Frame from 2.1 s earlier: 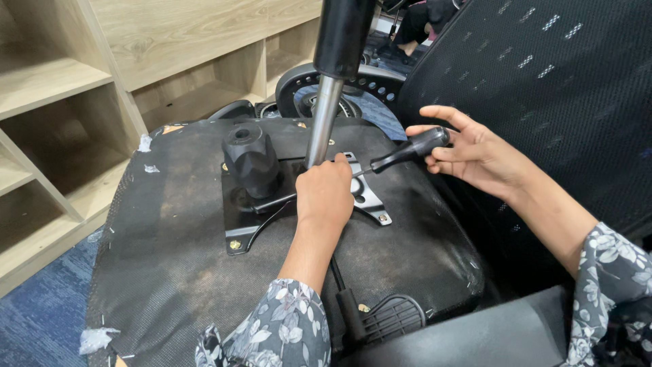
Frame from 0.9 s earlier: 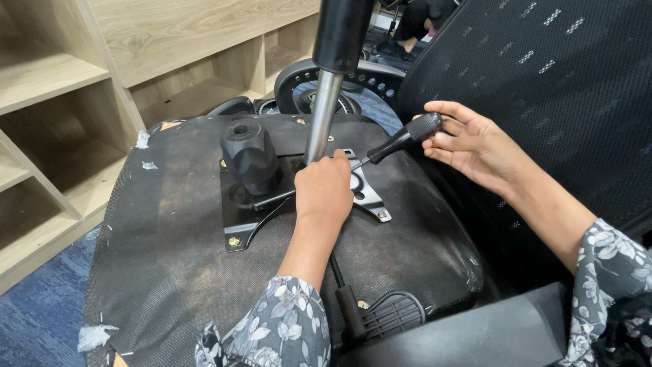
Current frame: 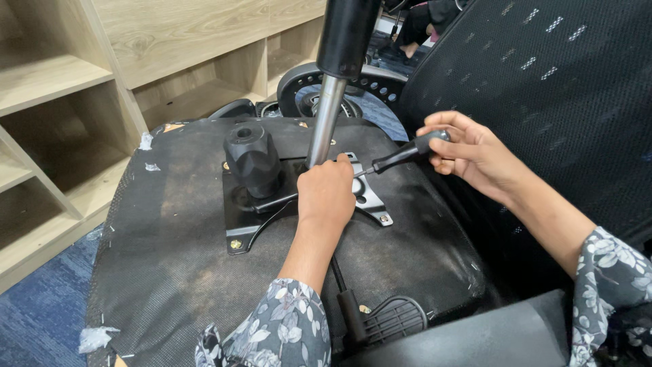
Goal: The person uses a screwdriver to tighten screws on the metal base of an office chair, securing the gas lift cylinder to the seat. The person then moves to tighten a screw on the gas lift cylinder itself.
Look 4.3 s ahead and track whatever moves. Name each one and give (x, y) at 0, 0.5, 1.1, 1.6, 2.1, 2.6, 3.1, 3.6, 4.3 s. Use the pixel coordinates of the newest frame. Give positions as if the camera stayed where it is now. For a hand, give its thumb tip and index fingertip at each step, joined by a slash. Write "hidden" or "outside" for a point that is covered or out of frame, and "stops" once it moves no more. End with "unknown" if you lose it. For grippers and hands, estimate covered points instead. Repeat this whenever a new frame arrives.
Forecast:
left hand: (338, 187)/(338, 175) (340, 187)/(342, 172) (354, 191)/(344, 189) (344, 180)/(343, 182) (340, 184)/(342, 187) stops
right hand: (434, 141)/(425, 125) (432, 134)/(429, 140) (428, 137)/(428, 144) (426, 145)/(418, 117) (431, 153)/(423, 124) (429, 138)/(423, 139) (428, 149)/(420, 136) (432, 154)/(421, 126) (432, 147)/(423, 130)

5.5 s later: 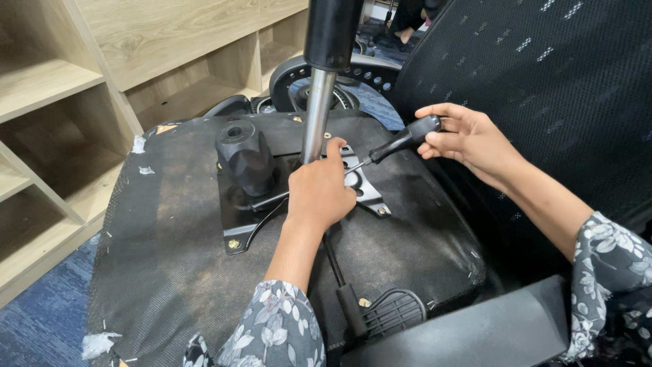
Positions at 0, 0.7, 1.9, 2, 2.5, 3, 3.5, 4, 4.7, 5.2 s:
black-handled screwdriver: (394, 146) (395, 148) (394, 155) (392, 153) (395, 151) (392, 150) (395, 159) (392, 155) stops
left hand: (340, 187)/(338, 144) (339, 180)/(340, 159) (336, 179)/(336, 175) (338, 181)/(339, 172) (338, 181)/(337, 182) (338, 178)/(338, 179) (341, 180)/(341, 181) (342, 180)/(342, 182) (338, 181)/(339, 181) (338, 180)/(336, 177)
right hand: (429, 135)/(418, 116) (429, 133)/(414, 125) (417, 151)/(407, 130) (414, 143)/(409, 133) (422, 147)/(412, 123) (424, 134)/(416, 123) (420, 132)/(414, 134) (420, 127)/(422, 142) (425, 133)/(416, 122) (422, 125)/(423, 141)

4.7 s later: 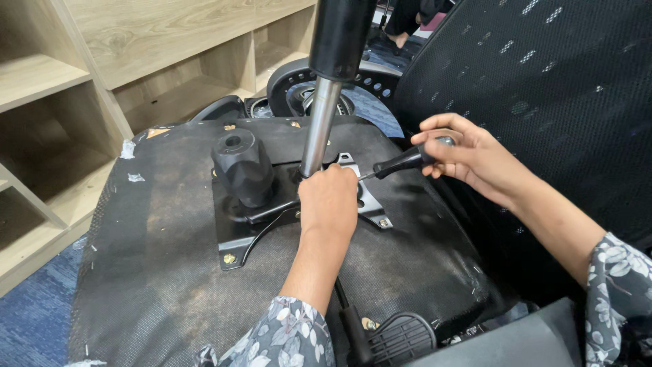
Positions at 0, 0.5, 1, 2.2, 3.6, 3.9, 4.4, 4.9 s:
left hand: (340, 191)/(342, 191) (340, 189)/(339, 187) (340, 189)/(341, 182) (343, 192)/(341, 180) (342, 199)/(345, 154) (343, 200)/(348, 158) stops
right hand: (432, 145)/(423, 133) (428, 136)/(428, 151) (427, 137)/(431, 150) (418, 144)/(412, 151) (434, 144)/(422, 121) (431, 133)/(425, 144) (432, 142)/(419, 128) (438, 131)/(427, 125)

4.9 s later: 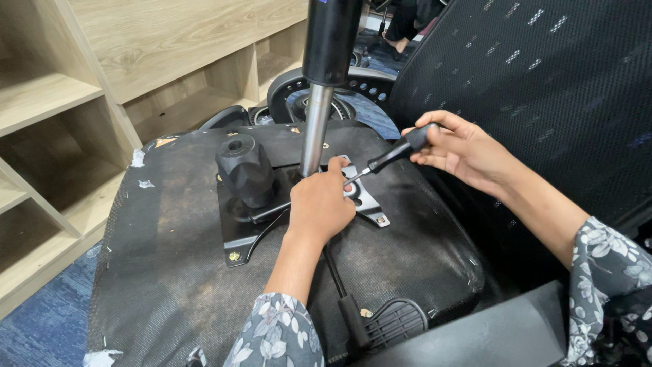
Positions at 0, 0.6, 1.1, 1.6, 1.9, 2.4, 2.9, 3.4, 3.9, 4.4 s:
black-handled screwdriver: (391, 155) (392, 154) (392, 159) (393, 162) (392, 164) (393, 159) (393, 161) (394, 167) (411, 151) (417, 132)
left hand: (340, 196)/(343, 163) (339, 195)/(342, 165) (339, 194)/(342, 167) (341, 190)/(343, 167) (339, 191)/(342, 169) (340, 192)/(344, 170) (341, 190)/(344, 171) (343, 196)/(345, 167) (342, 209)/(347, 182) (331, 255)/(308, 206)
right hand: (429, 129)/(418, 124) (432, 135)/(419, 120) (424, 131)/(417, 134) (418, 141)/(418, 148) (420, 149)/(405, 135) (414, 141)/(415, 149) (414, 142)/(417, 149) (413, 152)/(411, 153) (442, 123)/(446, 131) (450, 126)/(446, 121)

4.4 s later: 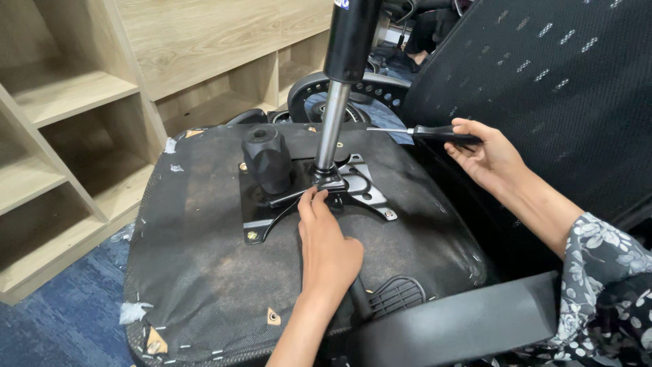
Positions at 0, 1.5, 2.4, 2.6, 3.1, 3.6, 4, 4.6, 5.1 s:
black-handled screwdriver: (428, 133) (397, 109) (417, 109) (412, 112) (406, 113) (404, 113) (403, 111) stops
left hand: (341, 240)/(322, 194) (345, 212)/(337, 171) (343, 149)/(347, 148) (345, 139)/(345, 142) (349, 151)/(355, 147) (343, 154)/(346, 149) stops
right hand: (459, 127)/(456, 123) (414, 85)/(416, 73) (432, 90)/(436, 82) (431, 89)/(434, 83) (424, 91)/(426, 85) (420, 91)/(422, 82) (418, 91)/(419, 83) (415, 88)/(419, 65) (405, 99)/(421, 78)

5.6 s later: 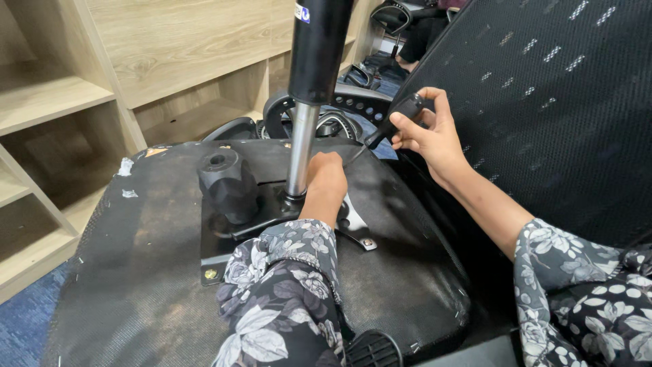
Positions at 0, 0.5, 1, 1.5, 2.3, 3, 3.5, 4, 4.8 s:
left hand: (330, 175)/(333, 168) (333, 176)/(335, 171) (333, 172)/(336, 168) (332, 176)/(334, 171) (332, 175)/(334, 170) (329, 177)/(332, 170) (330, 173)/(332, 171) (335, 183)/(334, 176) (358, 209)/(334, 189)
right hand: (396, 118)/(412, 96) (397, 116)/(411, 95) (398, 118)/(412, 91) (400, 117)/(414, 99) (391, 125)/(399, 83) (388, 121)/(402, 87) (392, 121)/(409, 95) (396, 114)/(413, 93) (398, 112)/(406, 87)

